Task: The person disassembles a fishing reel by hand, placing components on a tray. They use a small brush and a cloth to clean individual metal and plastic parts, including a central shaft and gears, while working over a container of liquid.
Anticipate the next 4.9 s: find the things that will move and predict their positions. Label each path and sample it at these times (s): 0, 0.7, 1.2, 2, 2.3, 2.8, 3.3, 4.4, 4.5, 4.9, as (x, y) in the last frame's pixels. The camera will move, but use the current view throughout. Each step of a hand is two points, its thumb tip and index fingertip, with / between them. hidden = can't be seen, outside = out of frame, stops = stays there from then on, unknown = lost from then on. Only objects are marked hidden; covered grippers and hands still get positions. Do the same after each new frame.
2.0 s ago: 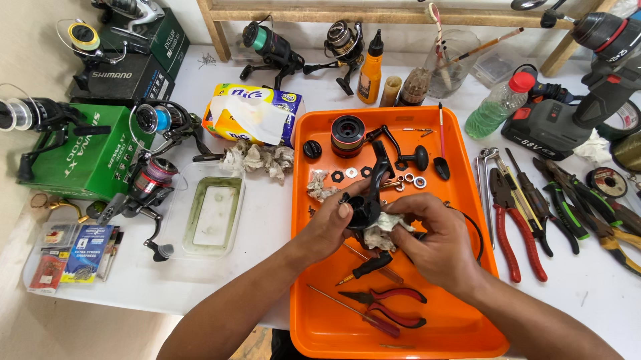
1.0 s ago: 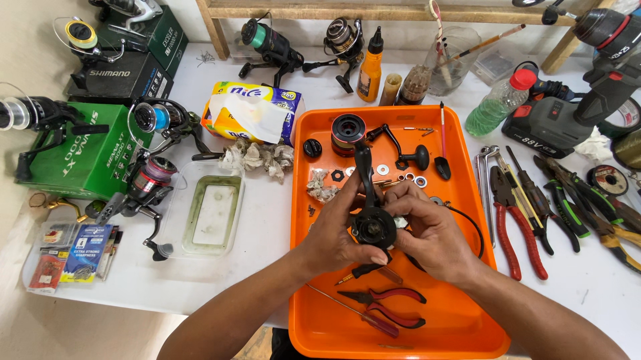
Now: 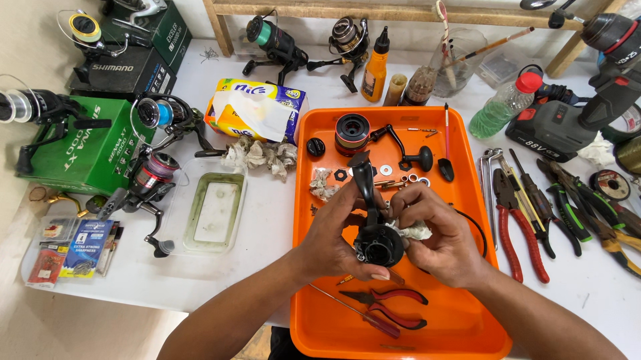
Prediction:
black fishing reel body: (378, 238) (380, 238) (377, 238) (376, 239) (376, 237) (374, 236) (374, 237) (373, 239) (373, 237) (355, 215)
large crumpled stained tissue: (413, 231) (409, 236) (408, 233) (403, 223) (403, 229) (407, 244) (401, 228) (392, 251) (392, 249) (399, 235)
left hand: (392, 276)/(371, 167) (392, 273)/(376, 169) (391, 271)/(371, 169) (392, 271)/(370, 170) (392, 270)/(369, 172) (389, 265)/(369, 170) (389, 267)/(369, 167) (364, 267)/(387, 182) (365, 260)/(387, 179) (337, 216)/(385, 168)
right hand: (397, 238)/(398, 229) (391, 249)/(383, 235) (391, 247)/(388, 235) (396, 232)/(393, 224) (385, 238)/(382, 228) (400, 239)/(396, 241) (387, 239)/(380, 228) (395, 242)/(389, 254) (396, 243)/(388, 255) (416, 224)/(409, 216)

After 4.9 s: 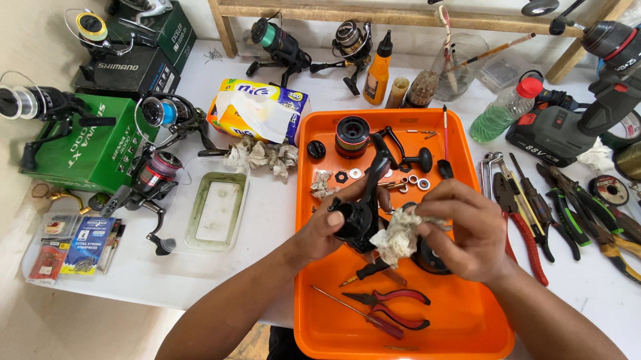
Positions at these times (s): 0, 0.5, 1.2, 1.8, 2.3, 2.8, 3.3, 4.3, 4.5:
black fishing reel body: (357, 215) (346, 213) (340, 212) (325, 195) (326, 191) (318, 186) (267, 166) (226, 157) (246, 168)
large crumpled stained tissue: (400, 235) (432, 195) (454, 171) (496, 135) (499, 136) (481, 132) (446, 144) hidden hidden
left hand: (339, 216)/(386, 170) (317, 187)/(389, 173) (313, 186)/(366, 179) (299, 169)/(352, 165) (294, 164)/(350, 158) (279, 161)/(339, 149) (206, 149)/(281, 115) (161, 142)/(238, 98) (177, 149)/(261, 111)
right hand: (417, 225)/(410, 217) (454, 182)/(449, 173) (481, 159)/(480, 153) (513, 126)/(514, 120) (513, 140)/(519, 123) (498, 136)/(500, 127) (470, 151)/(475, 133) (288, 162)/(288, 166) (294, 171)/(275, 163)

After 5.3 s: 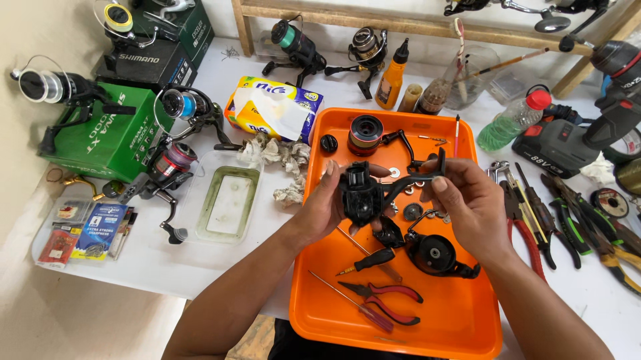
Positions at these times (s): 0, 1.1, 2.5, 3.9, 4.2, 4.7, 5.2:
black fishing reel body: (363, 194) (373, 194) (351, 176) (333, 151) (351, 169) (372, 188) (365, 178)
left hand: (330, 163)/(388, 172) (384, 221)/(389, 176) (336, 154)/(358, 155) (308, 146)/(338, 129) (332, 164)/(359, 147) (352, 178)/(385, 167) (349, 178)/(365, 162)
right hand: (439, 180)/(429, 168) (444, 186)/(432, 161) (430, 176)/(421, 160) (419, 231)/(408, 218) (424, 197)/(415, 187) (428, 184)/(418, 164) (430, 182)/(420, 165)

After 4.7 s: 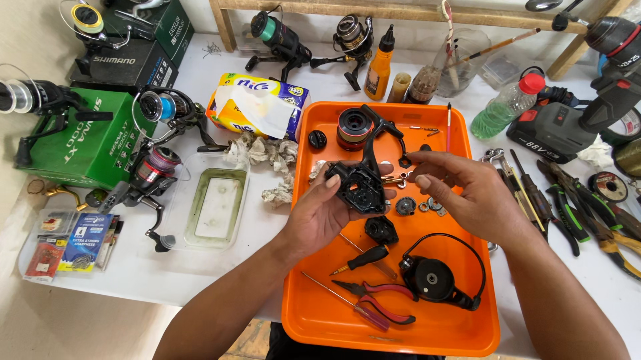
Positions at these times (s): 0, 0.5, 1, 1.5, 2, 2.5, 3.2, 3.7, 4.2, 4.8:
black fishing reel body: (360, 186) (352, 176) (319, 152) (319, 154) (329, 170) (344, 187) (291, 148) (251, 188) (256, 221) (261, 221)
metal shaft with small gear: (393, 180) (393, 180) (393, 180) (393, 180) (393, 180) (393, 180) (393, 180) (338, 196) (365, 196) (378, 187)
left hand: (338, 176)/(373, 163) (334, 177)/(352, 158) (303, 162)/(308, 127) (327, 165)/(317, 132) (310, 152)/(337, 144) (354, 204)/(354, 181) (299, 154)/(289, 127) (256, 191)/(236, 180) (269, 223)/(239, 215) (277, 223)/(248, 218)
right hand: (420, 178)/(409, 157) (422, 176)/(412, 158) (450, 156)/(445, 145) (451, 156)/(447, 144) (446, 182)/(443, 175) (430, 170)/(421, 151) (399, 178)/(396, 168) (380, 182)/(385, 180) (403, 181)/(414, 181) (415, 190)/(412, 186)

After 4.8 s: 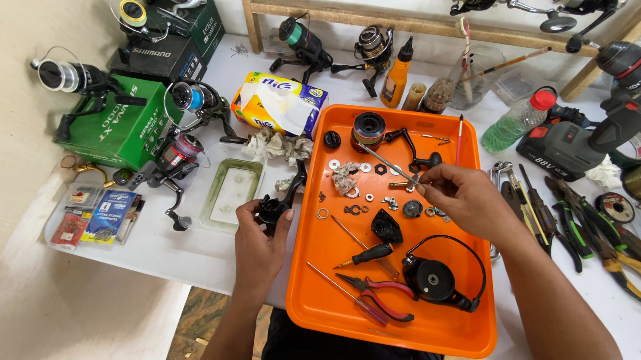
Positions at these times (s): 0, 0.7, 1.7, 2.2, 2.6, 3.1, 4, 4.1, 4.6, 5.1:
small crumpled tissue wad: (345, 178) (345, 178) (345, 178) (345, 178) (345, 178) (345, 178) (373, 136) (375, 142) (381, 166) (386, 171)
metal shaft with small gear: (392, 166) (386, 165) (432, 149) (449, 156) (456, 153) (369, 91) (322, 98) (339, 106) (384, 132) (395, 136)
left hand: (290, 212)/(262, 206) (283, 204)/(260, 194) (366, 232)/(358, 197) (419, 196)/(410, 167) (416, 188)/(410, 158) (345, 143)/(355, 133) (334, 147)/(363, 148) (343, 155)/(373, 158) (365, 173)/(383, 183) (370, 180)/(394, 187)
right hand: (424, 192)/(421, 189) (414, 194)/(408, 191) (415, 193)/(412, 185) (408, 196)/(403, 184) (400, 196)/(393, 179) (389, 192)/(384, 186) (391, 141)/(390, 131) (386, 149)/(389, 142) (381, 176)/(385, 159) (383, 179)/(380, 169)

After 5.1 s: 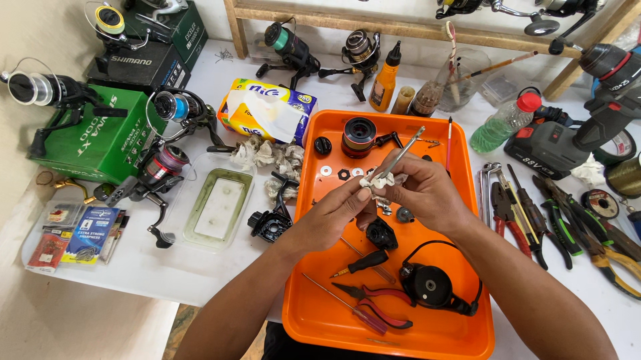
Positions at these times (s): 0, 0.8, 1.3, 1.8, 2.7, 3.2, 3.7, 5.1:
small crumpled tissue wad: (381, 181) (396, 162) (462, 125) (408, 161) (370, 173) (411, 140) (389, 168) (459, 123)
metal shaft with small gear: (397, 159) (399, 159) (393, 160) (381, 150) (401, 157) (384, 168) (387, 152) (386, 163)
left hand: (364, 189)/(388, 195) (369, 189)/(377, 185) (370, 191)/(374, 196) (364, 187)/(362, 173) (371, 191)/(360, 169) (372, 195)/(362, 177) (357, 183)/(378, 192) (362, 186)/(368, 204)
right hand: (377, 187)/(373, 177) (390, 168)/(391, 160) (466, 123)/(469, 104) (417, 170)/(421, 153) (370, 177)/(371, 169) (416, 140)/(416, 138) (394, 174)/(392, 163) (457, 121)/(457, 124)

